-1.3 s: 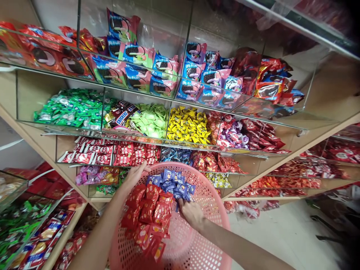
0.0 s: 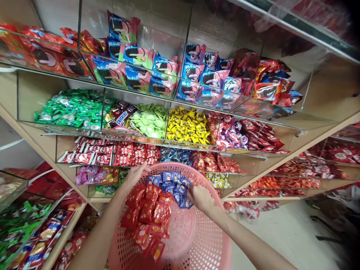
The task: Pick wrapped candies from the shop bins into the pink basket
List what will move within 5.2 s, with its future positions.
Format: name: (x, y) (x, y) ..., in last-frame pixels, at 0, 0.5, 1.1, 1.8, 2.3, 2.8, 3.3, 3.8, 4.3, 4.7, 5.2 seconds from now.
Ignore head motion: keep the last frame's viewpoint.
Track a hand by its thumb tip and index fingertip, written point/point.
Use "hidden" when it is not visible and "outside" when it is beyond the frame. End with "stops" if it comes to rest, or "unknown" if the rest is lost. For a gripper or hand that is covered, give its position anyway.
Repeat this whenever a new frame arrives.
pink plastic basket: (170, 224) (170, 224) (170, 224) (170, 223) (171, 224) (171, 222) (173, 217) stops
right hand: (190, 191)/(191, 191) (186, 222)/(183, 214) (193, 215)/(192, 211) (188, 216)/(184, 205) (184, 223)/(180, 215) (182, 224)/(178, 212) (192, 160)/(189, 161) (184, 160)/(187, 160) stops

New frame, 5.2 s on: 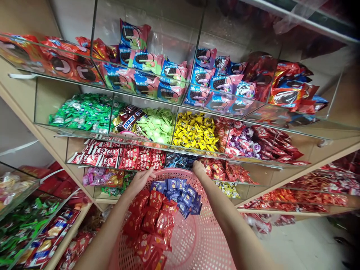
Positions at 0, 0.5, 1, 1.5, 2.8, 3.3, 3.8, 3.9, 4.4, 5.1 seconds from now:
pink plastic basket: (177, 229) (176, 219) (178, 220) (177, 224) (178, 222) (178, 227) stops
blue wrapped candy: hidden hidden (199, 171) (193, 194) hidden hidden hidden hidden hidden hidden
blue wrapped candy: hidden hidden hidden hidden hidden (195, 160) (184, 181) (178, 181) (170, 183) hidden
right hand: (191, 166)/(194, 166) (192, 166)/(193, 165) (203, 174)/(203, 176) (197, 195)/(198, 197) (187, 161)/(185, 159) (196, 167)/(193, 165) (186, 180)/(189, 182) (180, 180)/(183, 182) (171, 177)/(175, 178) (163, 188)/(166, 196)

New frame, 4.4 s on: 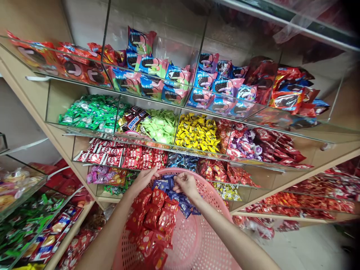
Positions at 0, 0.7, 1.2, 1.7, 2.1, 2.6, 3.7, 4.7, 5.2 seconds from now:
pink plastic basket: (178, 228) (178, 227) (178, 226) (178, 227) (178, 226) (180, 224) (180, 225) (179, 204) (179, 202)
right hand: (173, 176)/(177, 178) (164, 187)/(168, 195) (168, 180)/(168, 184) (189, 179)/(191, 182) (189, 173)/(190, 181) (195, 162)/(193, 160) (198, 166)/(197, 168) (198, 162)/(195, 158) (195, 157)/(190, 149)

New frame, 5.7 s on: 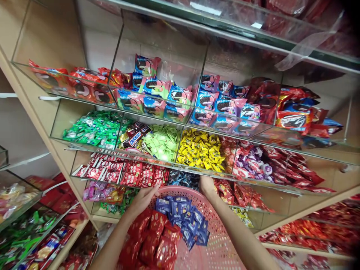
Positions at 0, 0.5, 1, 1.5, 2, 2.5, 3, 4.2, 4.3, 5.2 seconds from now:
pink plastic basket: (180, 241) (181, 248) (180, 250) (180, 249) (181, 240) (182, 235) (183, 248) (182, 244) (182, 244) (182, 256)
blue wrapped candy: hidden (194, 188) (167, 196) (163, 203) hidden hidden hidden hidden hidden hidden
right hand: (202, 176)/(199, 172) (205, 196)/(198, 187) (175, 199)/(169, 196) (168, 207)/(168, 207) (191, 177)/(189, 177) (199, 175)/(193, 166) (199, 190)/(195, 186) (197, 177)/(195, 175) (199, 176)/(193, 171) (206, 193)/(206, 197)

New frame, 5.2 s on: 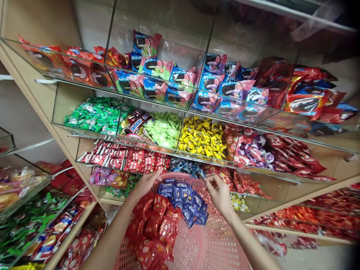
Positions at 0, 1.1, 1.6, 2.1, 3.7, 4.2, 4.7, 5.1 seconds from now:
pink plastic basket: (181, 232) (182, 228) (182, 214) (183, 217) (184, 227) (185, 224) (186, 226) (184, 231)
right hand: (206, 179)/(206, 183) (186, 163)/(187, 171) unknown

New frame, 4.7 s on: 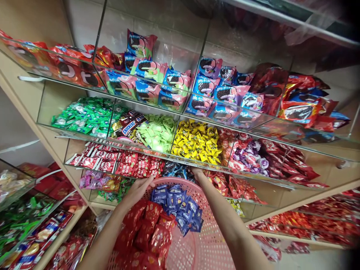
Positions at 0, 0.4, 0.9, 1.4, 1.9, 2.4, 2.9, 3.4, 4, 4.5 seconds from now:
pink plastic basket: (177, 235) (175, 241) (173, 247) (173, 245) (173, 244) (174, 241) (175, 235) (177, 232) (176, 232) (175, 237)
blue wrapped candy: hidden (199, 178) (179, 190) (158, 185) (186, 188) (192, 200) (195, 204) hidden hidden hidden
blue wrapped candy: hidden hidden hidden hidden hidden hidden hidden hidden (196, 175) (161, 189)
left hand: (153, 177)/(156, 187) (153, 177)/(156, 187) (155, 181)/(157, 189) (153, 189)/(154, 193) (154, 183)/(159, 185) (154, 181)/(159, 186) (154, 180)/(153, 184) (155, 180)/(152, 187) (154, 182)/(153, 190) (154, 187)/(156, 194)

